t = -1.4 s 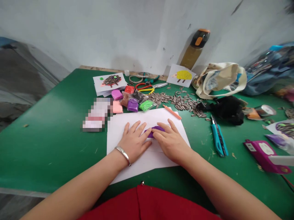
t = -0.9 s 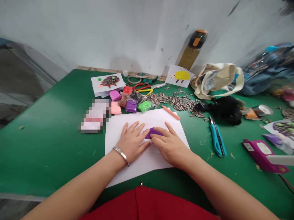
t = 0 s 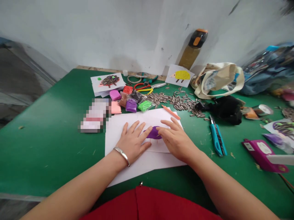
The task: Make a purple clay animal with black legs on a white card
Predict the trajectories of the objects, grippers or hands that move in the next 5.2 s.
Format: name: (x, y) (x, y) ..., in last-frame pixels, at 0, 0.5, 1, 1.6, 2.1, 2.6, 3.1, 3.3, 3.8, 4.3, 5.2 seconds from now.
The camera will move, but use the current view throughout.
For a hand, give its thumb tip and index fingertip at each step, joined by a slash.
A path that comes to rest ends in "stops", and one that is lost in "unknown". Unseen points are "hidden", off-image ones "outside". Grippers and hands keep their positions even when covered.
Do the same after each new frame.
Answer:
right hand: (163, 136)/(157, 135) (162, 136)/(156, 138) (162, 135)/(156, 135) (164, 133)/(158, 133) (162, 132)/(156, 129) (160, 134)/(155, 134) (168, 130)/(162, 130) (170, 132)/(164, 134) (170, 134)/(164, 136) (167, 135)/(162, 138) (160, 143)/(152, 144)

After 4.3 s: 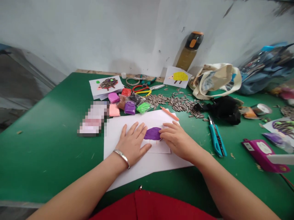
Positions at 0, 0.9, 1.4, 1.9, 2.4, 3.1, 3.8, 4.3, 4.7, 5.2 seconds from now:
small white card: (153, 143) (149, 143) (147, 146) (147, 146) (147, 146) (147, 146) (147, 146) (153, 143) (158, 143) (159, 144)
right hand: (166, 137)/(161, 140) (159, 145)/(152, 146) (155, 148)/(149, 150) (154, 147)/(148, 147) (155, 148)/(148, 148) (157, 147)/(149, 147) (162, 135)/(158, 136) (168, 123)/(163, 124) (163, 126)/(160, 129) (166, 128)/(163, 131)

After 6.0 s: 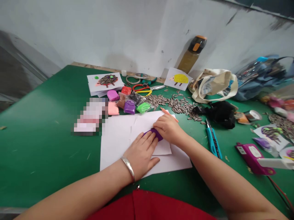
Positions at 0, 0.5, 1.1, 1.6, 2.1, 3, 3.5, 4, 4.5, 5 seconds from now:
purple clay oval: (156, 133) (156, 133) (155, 133) (155, 133) (152, 132) (151, 135) (148, 135) (147, 135) stops
left hand: (160, 159)/(158, 140) (160, 158)/(158, 140) (160, 159)/(159, 139) (160, 158)/(159, 140) (160, 158)/(160, 139) (160, 164)/(160, 148) stops
right hand: (157, 126)/(155, 130) (158, 125)/(156, 130) (154, 127)/(153, 130) (156, 124)/(154, 129) (155, 128)/(152, 131) (154, 126)/(152, 130) (152, 129)/(151, 133) (148, 130)/(149, 135) (147, 131)/(149, 136) (146, 133)/(148, 137)

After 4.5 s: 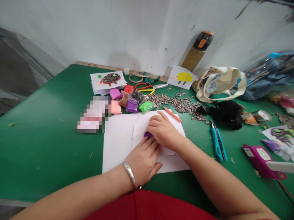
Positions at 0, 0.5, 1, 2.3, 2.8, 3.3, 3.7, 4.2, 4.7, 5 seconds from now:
purple clay oval: (148, 135) (148, 136) (151, 134) (156, 133) (160, 134) (155, 134) stops
small white card: (164, 150) (164, 150) (164, 150) (161, 145) (161, 145) (154, 144) stops
sunflower seed: hidden hidden hidden hidden (163, 123) hidden hidden hidden (160, 142) (160, 141)
left hand: (163, 164)/(163, 146) (163, 164)/(163, 146) (162, 163)/(163, 147) (159, 155)/(161, 144) (153, 147)/(158, 139) (147, 138)/(150, 132) (147, 139)/(150, 133) (147, 139)/(150, 133) (150, 142)/(152, 133) (150, 142)/(152, 133)
right hand: (150, 131)/(151, 135) (148, 132)/(151, 136) (155, 128)/(154, 133) (161, 125)/(159, 129) (168, 122)/(164, 126) (159, 139)/(159, 142) (159, 141)/(162, 145) (164, 140)/(166, 145) stops

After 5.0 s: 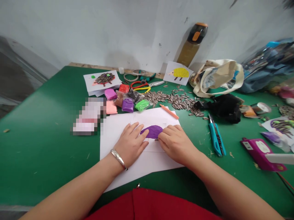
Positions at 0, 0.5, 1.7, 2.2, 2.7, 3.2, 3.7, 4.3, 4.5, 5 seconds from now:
purple clay oval: (153, 131) (150, 130) (147, 131) (153, 131) (155, 131) (158, 130) (160, 129) (150, 128) (149, 129) (155, 131)
small white card: (151, 142) (151, 142) (151, 142) (150, 142) (153, 141) (159, 141) (149, 142) stops
sunflower seed: (157, 140) (145, 139) hidden (159, 127) (164, 123) stops
left hand: (147, 141)/(148, 132) (145, 141)/(147, 131) (145, 142)/(147, 130) (147, 145)/(148, 131) (147, 144)/(149, 132) (160, 150)/(157, 131) (165, 151)/(162, 130) (169, 156)/(163, 131) (168, 158)/(163, 130) (157, 156)/(153, 132)
right hand: (161, 137)/(163, 142) (150, 138)/(150, 142) (151, 133)/(152, 138) (163, 128)/(163, 132) (168, 123)/(168, 127) (167, 123)/(167, 127) stops

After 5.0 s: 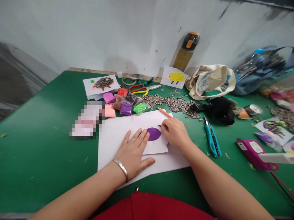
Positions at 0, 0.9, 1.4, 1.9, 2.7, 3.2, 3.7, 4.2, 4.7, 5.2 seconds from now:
purple clay oval: (153, 134) (149, 134) stops
left hand: (155, 159)/(151, 135) (142, 146)/(140, 130) unknown
right hand: (164, 125)/(164, 130) (165, 129)/(158, 126) (170, 138)/(159, 131) (169, 142)/(160, 135) (165, 141)/(156, 134) (156, 142)/(151, 132) (145, 148)/(144, 134) (146, 145)/(145, 130) (149, 144)/(149, 129) (149, 145)/(149, 129)

